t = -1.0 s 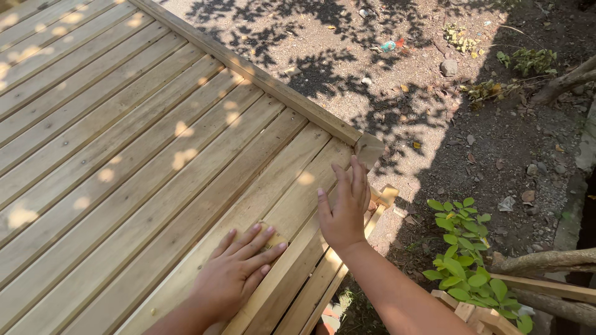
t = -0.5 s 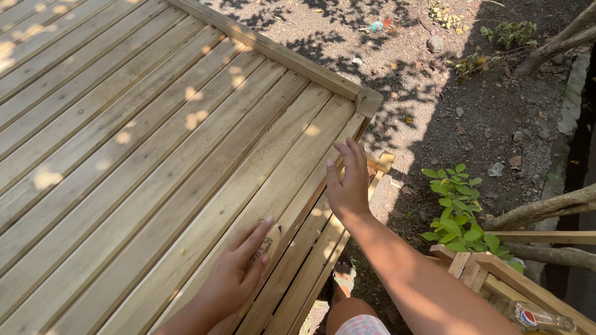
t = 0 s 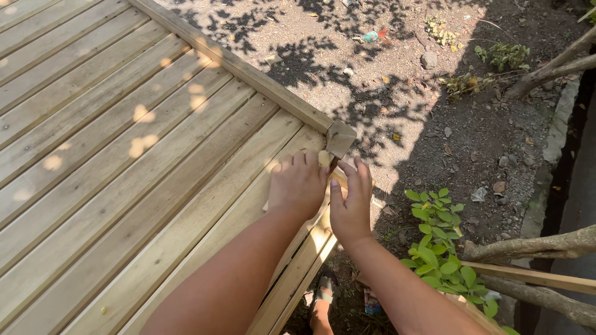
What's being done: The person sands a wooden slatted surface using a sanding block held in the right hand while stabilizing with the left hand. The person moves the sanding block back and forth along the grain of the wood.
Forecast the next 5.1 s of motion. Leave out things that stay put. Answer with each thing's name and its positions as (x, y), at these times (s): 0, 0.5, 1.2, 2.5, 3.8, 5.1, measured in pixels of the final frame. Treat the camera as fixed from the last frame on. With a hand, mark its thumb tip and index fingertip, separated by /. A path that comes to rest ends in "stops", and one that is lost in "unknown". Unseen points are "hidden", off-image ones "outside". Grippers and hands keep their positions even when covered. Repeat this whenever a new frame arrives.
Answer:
tan 3M sandpaper sheet: (300, 182) (262, 224) (306, 176) (285, 192) (303, 175) (142, 326)
left hand: (325, 169)/(310, 160) (286, 220)/(273, 220) (327, 168)/(315, 167) (317, 183)/(304, 185) (320, 168)/(312, 171) (168, 319)/(168, 308)
right hand: (334, 182)/(340, 163) (341, 165)/(347, 137) (348, 156)/(348, 138) (344, 158)/(349, 137) (343, 158)/(349, 137) (330, 160)/(348, 139)

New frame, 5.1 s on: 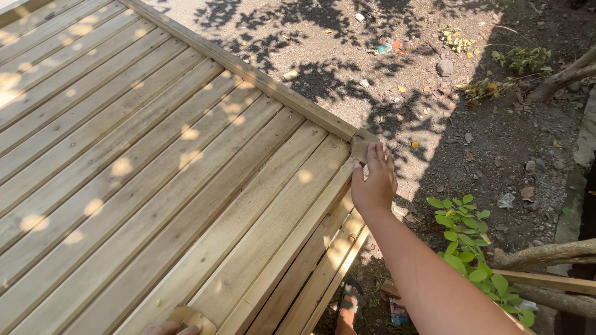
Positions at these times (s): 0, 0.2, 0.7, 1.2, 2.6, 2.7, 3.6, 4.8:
tan 3M sandpaper sheet: (189, 321) (226, 272) (327, 151) hidden (325, 169) (325, 170) (294, 154) (285, 154)
left hand: (211, 315)/(211, 305) (231, 302)/(243, 284) (337, 171)/(343, 158) (343, 163)/(350, 151) (339, 143)/(332, 142) (337, 142)/(332, 140) (296, 141)/(297, 116) (354, 141)/(354, 135)
right hand: (357, 164)/(373, 143) (357, 165)/(371, 144) (358, 110)/(358, 110) (362, 110)/(360, 109) (361, 111)/(361, 106) (362, 110)/(361, 107) (364, 102)/(363, 103) (365, 101)/(365, 102)

